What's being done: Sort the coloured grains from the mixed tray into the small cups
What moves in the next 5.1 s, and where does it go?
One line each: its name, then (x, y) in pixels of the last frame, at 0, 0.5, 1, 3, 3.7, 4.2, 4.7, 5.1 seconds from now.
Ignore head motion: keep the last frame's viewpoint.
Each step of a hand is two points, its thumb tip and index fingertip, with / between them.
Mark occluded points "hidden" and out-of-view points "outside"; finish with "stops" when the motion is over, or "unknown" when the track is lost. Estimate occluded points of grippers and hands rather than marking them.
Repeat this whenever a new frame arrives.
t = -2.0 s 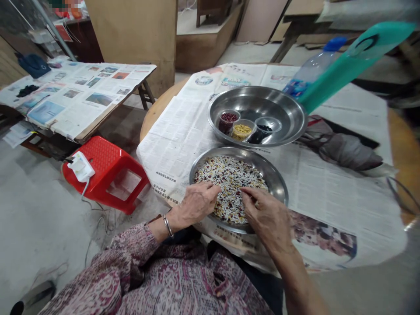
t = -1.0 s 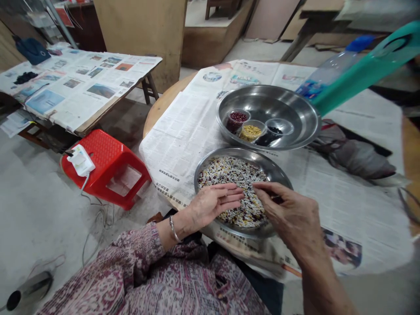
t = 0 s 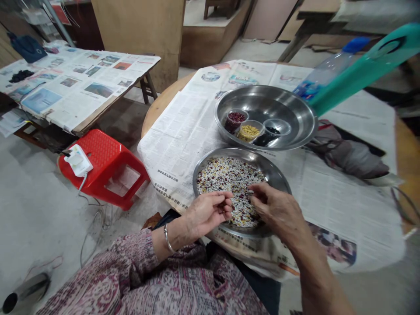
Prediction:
left hand: (226, 198)/(231, 196) (228, 195)/(231, 195) (228, 194)/(237, 193) (233, 205)/(241, 195) (222, 189)/(240, 194) (220, 184)/(239, 193) (221, 183)/(253, 198) (225, 190)/(233, 199)
right hand: (253, 194)/(247, 189) (250, 191)/(244, 190) (244, 196)/(241, 192) (261, 201)/(256, 199) (251, 199)/(244, 192) (237, 204)/(231, 205) (232, 207)/(230, 210) (275, 192)/(270, 189)

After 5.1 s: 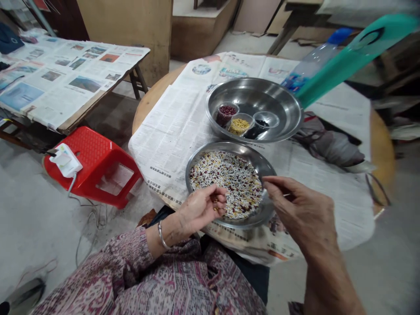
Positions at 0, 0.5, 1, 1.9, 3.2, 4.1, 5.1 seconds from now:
left hand: (217, 184)/(225, 193) (220, 186)/(221, 193) (219, 186)/(224, 192) (219, 186)/(223, 192) (223, 189)/(218, 194) (215, 186)/(222, 184) (216, 183)/(220, 185)
right hand: (264, 183)/(259, 181) (253, 190)/(248, 191) (259, 188)/(253, 187) (253, 190)/(248, 189) (227, 171)/(224, 171) (224, 168)/(223, 169) (221, 167)/(220, 167)

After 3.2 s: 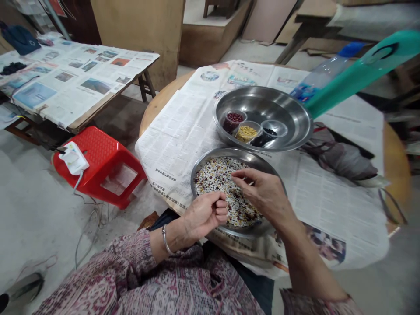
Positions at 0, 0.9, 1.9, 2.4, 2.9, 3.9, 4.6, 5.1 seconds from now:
handful of yellow beans: hidden (215, 205) (216, 204) (216, 207) (214, 210) (207, 213) (210, 202) hidden
left hand: (228, 195)/(223, 199) (220, 191)/(228, 190) (221, 189)/(226, 191) (220, 194)/(224, 195) (220, 195)/(222, 198) (214, 198)/(216, 201) (215, 186)/(214, 195) (210, 187)/(203, 201)
right hand: (233, 177)/(229, 177) (230, 174)/(229, 175) (227, 173)/(226, 173) (211, 163)/(210, 166) (206, 172)/(202, 173) (205, 174)/(202, 176) (217, 180)/(216, 179) (215, 175)/(214, 178)

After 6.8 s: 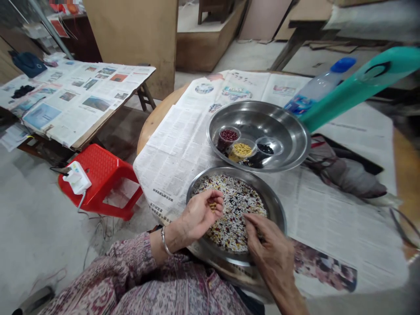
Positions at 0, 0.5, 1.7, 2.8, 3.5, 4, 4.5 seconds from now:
handful of yellow beans: (213, 205) (253, 149) hidden hidden hidden hidden hidden
left hand: (215, 188)/(220, 193) (257, 117)/(264, 135) (228, 196)/(231, 190) (216, 208)/(224, 208) (218, 199)/(222, 198) (225, 202)/(224, 209) (214, 207)/(220, 209)
right hand: (247, 222)/(243, 214) (248, 223)/(244, 216) (250, 216)/(244, 202) (245, 218)/(239, 210) (246, 218)/(241, 215) (240, 219)/(234, 215) (224, 199)/(219, 196)

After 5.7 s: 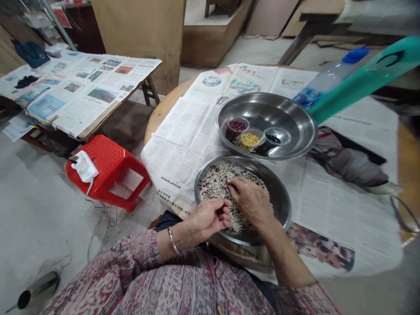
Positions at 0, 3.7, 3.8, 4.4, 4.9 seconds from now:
right hand: (231, 185)/(227, 185) (244, 192)/(242, 189) (245, 193)/(243, 188) (221, 183)/(217, 182) (231, 185)/(228, 186)

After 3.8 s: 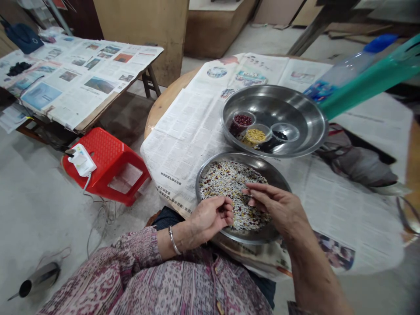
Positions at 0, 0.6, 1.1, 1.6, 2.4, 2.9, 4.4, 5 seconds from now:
right hand: (248, 190)/(245, 186) (222, 179)/(218, 179) (234, 182)/(230, 183) (220, 166)/(217, 166) (227, 171)/(224, 170) (233, 176)/(231, 176) (226, 168)/(224, 169) (238, 171)/(237, 173)

